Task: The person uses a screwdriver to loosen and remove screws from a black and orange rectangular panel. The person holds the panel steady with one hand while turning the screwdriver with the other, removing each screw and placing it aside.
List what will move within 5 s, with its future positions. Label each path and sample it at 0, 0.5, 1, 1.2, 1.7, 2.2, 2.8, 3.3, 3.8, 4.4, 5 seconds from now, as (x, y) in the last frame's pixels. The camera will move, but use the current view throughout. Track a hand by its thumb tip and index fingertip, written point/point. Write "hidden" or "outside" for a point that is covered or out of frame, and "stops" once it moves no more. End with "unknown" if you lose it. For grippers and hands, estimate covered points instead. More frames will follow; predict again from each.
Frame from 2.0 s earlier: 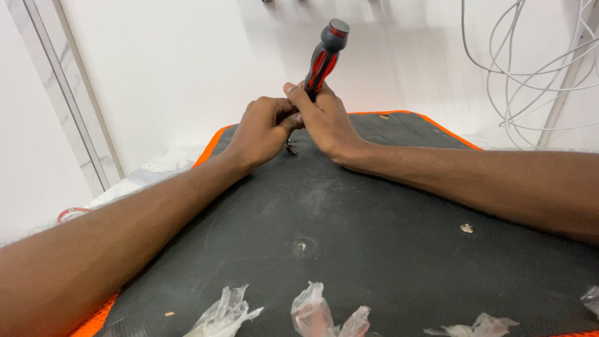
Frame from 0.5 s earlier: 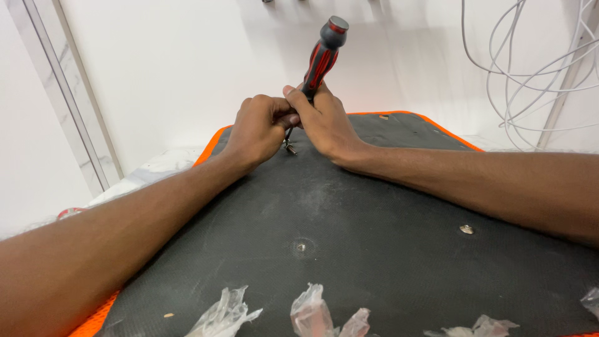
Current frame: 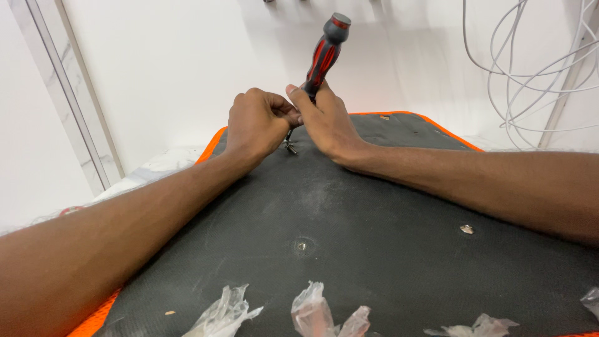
red and black screwdriver: (316, 74) (316, 72) (314, 73) (317, 77) (318, 76) (315, 78) (316, 77) (320, 76) (322, 85) (327, 84) (338, 84)
left hand: (300, 117)/(295, 118) (298, 114)/(303, 114) (299, 115)/(297, 114) (301, 120)/(296, 118) (301, 116)/(304, 120) (301, 119)/(298, 116) (301, 120)/(292, 122) (303, 120)/(301, 119) (305, 125)/(298, 123) (309, 127)/(298, 124) (277, 96)/(282, 100)
right hand: (290, 88)/(298, 103) (291, 86)/(297, 100) (287, 91)/(297, 104) (289, 88)/(298, 109) (290, 85)/(299, 109) (287, 90)/(296, 108) (287, 90)/(293, 109) (289, 86)/(299, 112) (285, 93)/(293, 110) (294, 82)/(303, 103) (306, 87)/(323, 105)

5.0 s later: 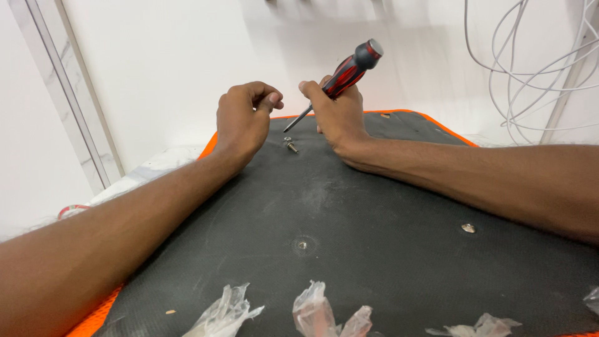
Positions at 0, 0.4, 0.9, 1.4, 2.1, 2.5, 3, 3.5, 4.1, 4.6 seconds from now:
red and black screwdriver: (335, 83) (333, 83) (333, 84) (331, 85) (335, 85) (334, 86) (333, 87) (333, 84) (316, 77) (292, 66)
left hand: (274, 96)/(279, 100) (284, 105)/(288, 110) (292, 119)/(297, 117) (284, 122)/(298, 116) (266, 102)/(277, 102) (277, 94)/(281, 111) (277, 95)/(282, 115) (308, 128)/(298, 122) (300, 116)/(295, 116) (296, 109)/(286, 117)
right hand: (303, 87)/(320, 104) (303, 88)/(318, 104) (302, 91)/(319, 107) (301, 95)/(315, 110) (302, 92)/(320, 107) (302, 94)/(320, 109) (302, 95)/(320, 110) (305, 94)/(317, 109) (287, 94)/(297, 103) (285, 92)/(299, 95)

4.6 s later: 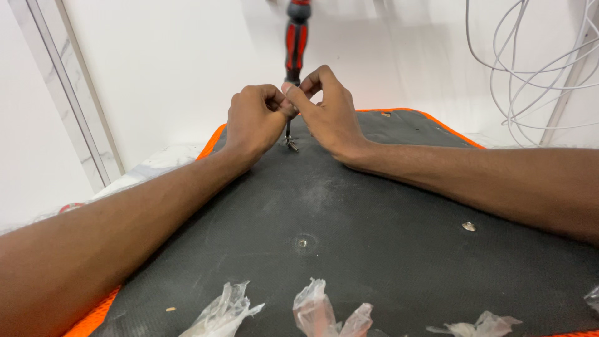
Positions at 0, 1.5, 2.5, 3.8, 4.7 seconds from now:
red and black screwdriver: (294, 62) (282, 63) (302, 63) (314, 71) (325, 76)
left hand: (297, 105)/(288, 114) (289, 105)/(287, 105) (293, 113)/(292, 111) (301, 120)/(295, 118) (300, 121)/(299, 116)
right hand: (286, 88)/(301, 91) (286, 92)/(289, 93) (290, 99)/(294, 99) (284, 89)/(295, 86) (292, 82)/(303, 102)

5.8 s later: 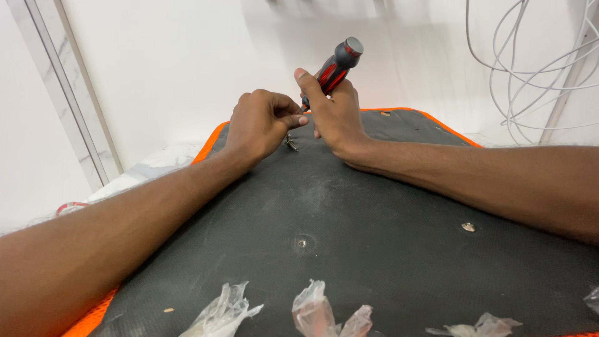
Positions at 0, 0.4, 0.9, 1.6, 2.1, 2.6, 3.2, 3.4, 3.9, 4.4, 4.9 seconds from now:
red and black screwdriver: (324, 82) (330, 79) (335, 78) (336, 76) (331, 77) (299, 60) (305, 70) (305, 68) (305, 67) (306, 67) (294, 66)
left hand: (305, 121)/(298, 117) (292, 107)/(296, 107) (286, 104)/(290, 106) (286, 106)/(289, 108) (300, 114)/(303, 112) (296, 112)/(293, 117) (307, 120)/(298, 122) (304, 119)/(301, 121) (301, 120)/(300, 117) (302, 122)/(298, 121) (299, 121)/(294, 120)
right hand: (299, 73)/(305, 100) (312, 65)/(310, 96) (317, 60)/(313, 91) (316, 59)/(314, 95) (304, 68)/(310, 97) (273, 62)/(290, 80) (310, 46)/(319, 49) (304, 61)/(313, 62) (304, 100)/(311, 87) (300, 108)/(308, 96) (297, 101)/(301, 94)

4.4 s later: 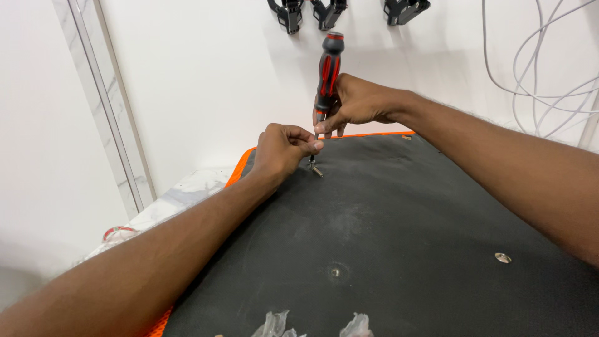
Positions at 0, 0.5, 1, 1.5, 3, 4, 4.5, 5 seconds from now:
red and black screwdriver: (324, 95) (312, 93) (325, 92) (309, 91) (319, 89) (313, 89) (322, 88) (317, 89)
right hand: (318, 133)/(325, 121) (315, 125)/(318, 119) (318, 132)/(325, 121) (308, 126)/(317, 118) (309, 125)/(322, 117) (310, 125)/(318, 119) (301, 116)/(321, 121) (290, 98)/(318, 115)

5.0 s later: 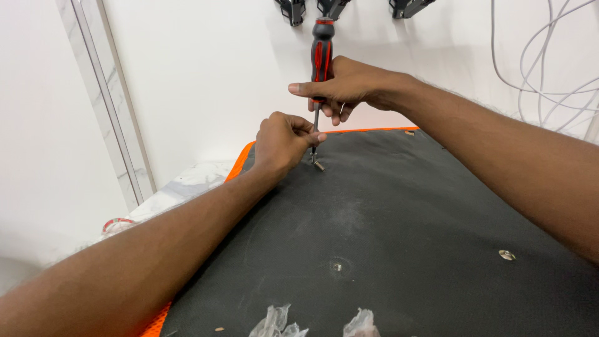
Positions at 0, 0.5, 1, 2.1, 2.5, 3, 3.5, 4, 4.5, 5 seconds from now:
red and black screwdriver: (320, 82) (325, 81) (336, 85) (354, 103) (362, 112) (374, 113) (372, 118) (368, 118) (367, 118) (363, 119)
small silver screw: (314, 158) (314, 158) (310, 158) hidden hidden hidden hidden (302, 154) (302, 154) hidden
left hand: (324, 136)/(315, 138) (328, 133)/(322, 138) (322, 135)/(323, 140) (317, 142)/(317, 143) (317, 148)/(314, 140) (320, 153)/(316, 136) (306, 152)/(308, 150) (303, 139)/(300, 144) (292, 140)/(301, 143) (326, 154)/(318, 141)
right hand: (293, 92)/(321, 109) (309, 106)/(319, 113) (309, 114)/(334, 125) (319, 127)/(323, 133) (323, 133)/(332, 140) (332, 130)/(340, 130) (334, 135)/(343, 132) (330, 137)/(338, 134) (326, 136)/(333, 136) (327, 136)/(333, 137)

